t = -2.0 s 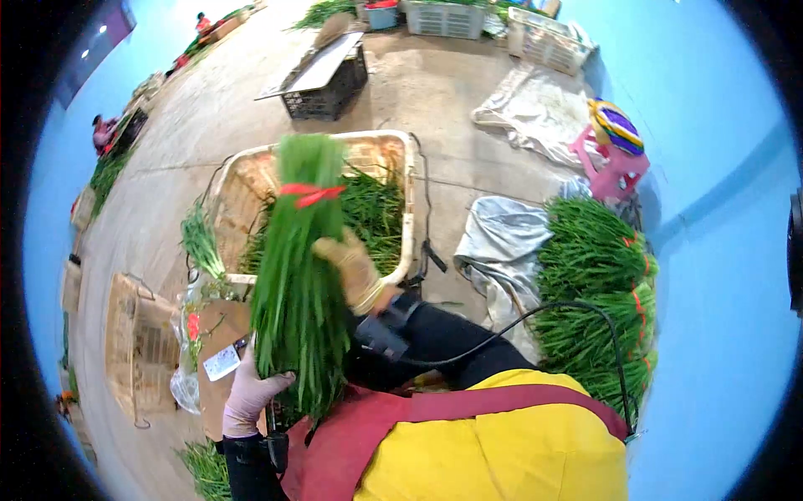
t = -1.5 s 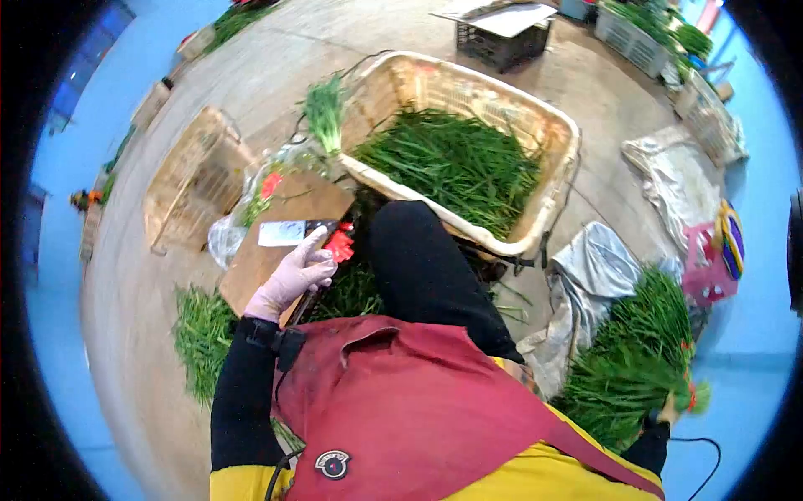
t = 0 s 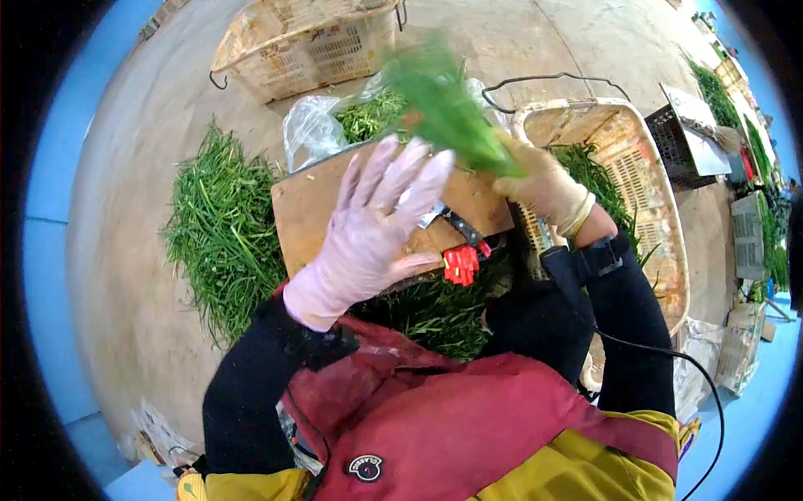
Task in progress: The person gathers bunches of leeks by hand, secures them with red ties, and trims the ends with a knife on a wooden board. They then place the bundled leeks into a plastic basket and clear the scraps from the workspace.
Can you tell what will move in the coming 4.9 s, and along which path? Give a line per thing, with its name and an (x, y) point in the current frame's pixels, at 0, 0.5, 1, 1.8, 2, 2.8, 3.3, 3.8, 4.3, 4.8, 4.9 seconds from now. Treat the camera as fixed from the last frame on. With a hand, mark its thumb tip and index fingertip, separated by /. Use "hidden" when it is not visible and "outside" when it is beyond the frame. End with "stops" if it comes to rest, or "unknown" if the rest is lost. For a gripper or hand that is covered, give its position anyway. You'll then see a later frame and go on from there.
small bunch of leeks: (449, 110) (329, 211) (322, 196) (339, 228) (340, 228) (309, 201) (323, 227) (340, 225) (346, 222) (366, 218) (366, 218)
cleaver with black handle: (439, 213) (422, 205) (442, 172) (451, 171) stops
red tie strip: hidden hidden hidden hidden hidden (438, 196) (420, 212) (404, 198) (397, 197) stops
left hand: (419, 249)/(435, 158) (322, 224)/(328, 187) (324, 201)/(328, 168) (338, 232)/(341, 204) (338, 232)/(342, 204) (307, 217)/(298, 191) (369, 199)/(371, 188) (402, 218)/(393, 175) (405, 217)/(404, 179) (367, 162)/(357, 141) (371, 149)/(360, 136)
right hand: (499, 168)/(490, 129) (455, 221)/(455, 196) (468, 211)/(472, 180) (490, 248)/(498, 244) (490, 238)/(499, 236) (501, 264)/(503, 258) (435, 264)/(443, 263) (427, 267)/(432, 264) stops

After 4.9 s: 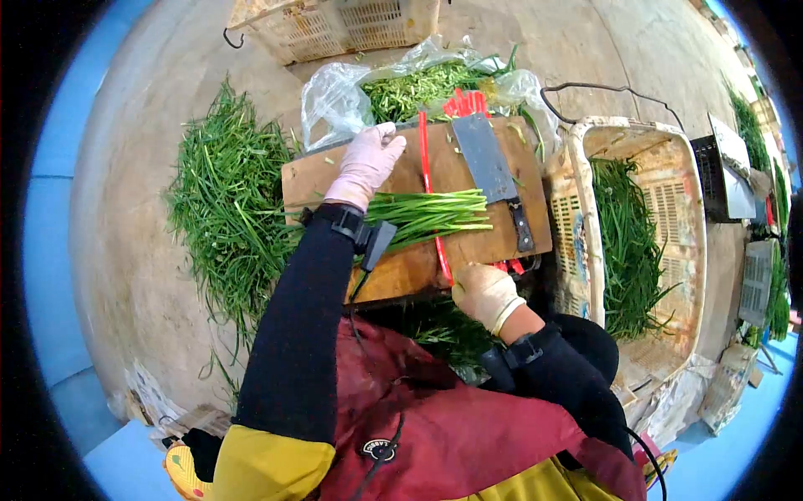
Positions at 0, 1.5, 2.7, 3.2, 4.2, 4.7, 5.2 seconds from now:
large bunch of leeks: hidden hidden (588, 214) (587, 217) (628, 238) (632, 234) (637, 253)
left hand: (405, 138)/(393, 120) (612, 235)/(628, 208) (611, 257)/(609, 240) (611, 256)/(611, 239) (651, 170)/(642, 189) (669, 261)/(647, 209) (665, 318)/(678, 262)
right hand: (459, 284)/(463, 283) (660, 307)/(657, 298) (565, 183)/(574, 177) (565, 182)/(573, 171) (640, 224)/(631, 199) (620, 245)/(643, 214) (639, 275)/(656, 246)

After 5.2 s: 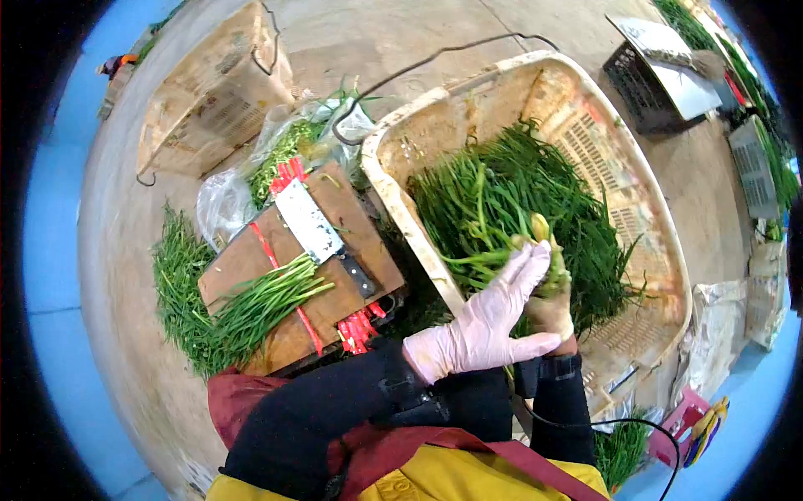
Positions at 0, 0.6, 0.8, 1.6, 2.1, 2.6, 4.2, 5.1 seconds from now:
small bunch of leeks: (257, 309) (257, 309) (257, 309) (257, 309) (259, 308) (251, 300) (262, 286) (262, 286)
large bunch of leeks: (504, 248) (530, 293) (567, 315) (551, 331) (547, 315) (553, 351) (581, 386) (631, 387)
left hand: (550, 337)/(548, 247) (498, 268)/(501, 219) (466, 258)/(467, 218) (273, 317)/(234, 269) (278, 309)/(258, 264) (295, 312)/(270, 265) (531, 389)/(543, 319) (417, 442)/(431, 403)
right hand: (512, 278)/(541, 224) (517, 297)/(539, 253) (571, 318)/(594, 261) (600, 327)/(604, 282) (591, 309)/(602, 273) (588, 350)/(613, 296) (614, 378)/(637, 340) (747, 369)/(756, 341)

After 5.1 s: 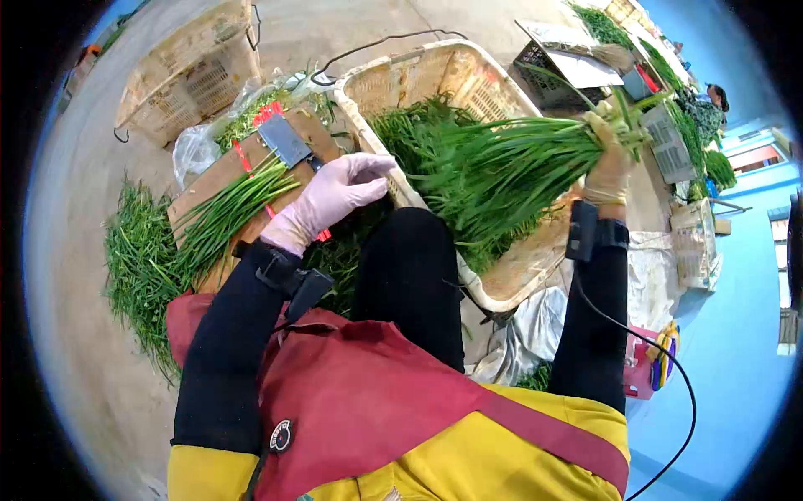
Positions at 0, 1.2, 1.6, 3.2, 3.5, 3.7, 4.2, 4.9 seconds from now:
large bunch of leeks: (527, 163) (560, 138) (587, 149) (641, 83) (589, 71) (529, 85) (399, 161) (505, 83)
left hand: (388, 183)/(393, 165) (555, 119)/(536, 74) (480, 202)/(485, 189) (326, 130)/(331, 99) (275, 167)/(295, 156) (224, 201)/(247, 207) (166, 311)/(183, 302) (89, 362)/(92, 354)
right hand: (595, 117)/(595, 108) (591, 50)/(591, 36) (660, 89)/(649, 67) (783, 194)/(777, 169) (786, 180)/(778, 146) (782, 164)/(769, 122) (747, 137)/(723, 85) (658, 133)/(664, 103)

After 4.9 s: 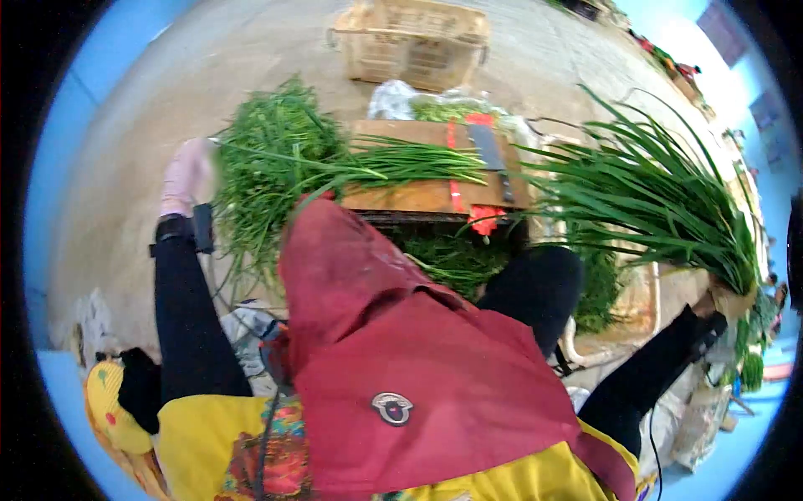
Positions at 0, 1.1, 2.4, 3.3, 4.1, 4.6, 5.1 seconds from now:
large bunch of leeks: (652, 203) (637, 199) (621, 185) (620, 195) (634, 190) (611, 177) (572, 176)
left hand: (203, 143)/(213, 142) (196, 97)/(215, 91) (526, 189)/(518, 198) (527, 217)/(520, 220) (225, 119)/(217, 109) (502, 204)/(505, 194) (447, 191)/(464, 172)
right hand: (725, 273)/(736, 255) (739, 249)/(735, 233) (734, 241)/(724, 219) (728, 248)/(721, 228) (732, 259)/(727, 239) (726, 240)/(722, 224) (704, 212)/(699, 200)

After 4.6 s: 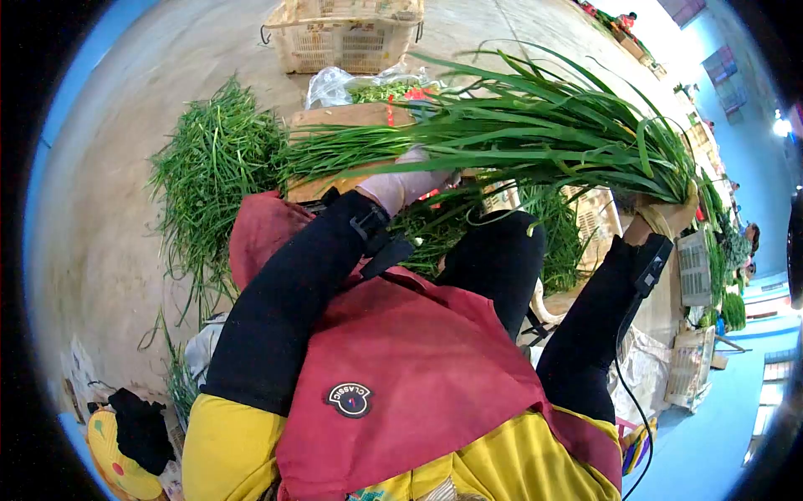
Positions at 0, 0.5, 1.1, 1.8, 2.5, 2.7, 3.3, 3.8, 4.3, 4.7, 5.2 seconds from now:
large bunch of leeks: (558, 132) (515, 132) (517, 132) (530, 123) (469, 164) (454, 166) (290, 251) (275, 270) (278, 248) stops
single leek stalk: hidden hidden hidden hidden hidden hidden hidden hidden (383, 219) (434, 190) (454, 152)
left hand: (447, 172)/(450, 162) (382, 164)/(397, 142) (288, 146)/(293, 144) (318, 45)/(333, 15) (401, 167)/(440, 178) (435, 255)/(447, 220) (237, 296)/(230, 261) (236, 318)/(227, 295) (241, 304)/(230, 275) (241, 301)/(224, 278) (236, 300)/(220, 271)
right hand: (688, 184)/(682, 169) (662, 157)/(655, 146) (667, 160)/(655, 140) (663, 135)/(657, 118) (575, 93)/(574, 73) (552, 89)/(548, 76) (387, 209)/(380, 203) (369, 273)/(356, 258) (394, 218)/(398, 219) (450, 181)/(439, 174) (462, 146)/(455, 150)

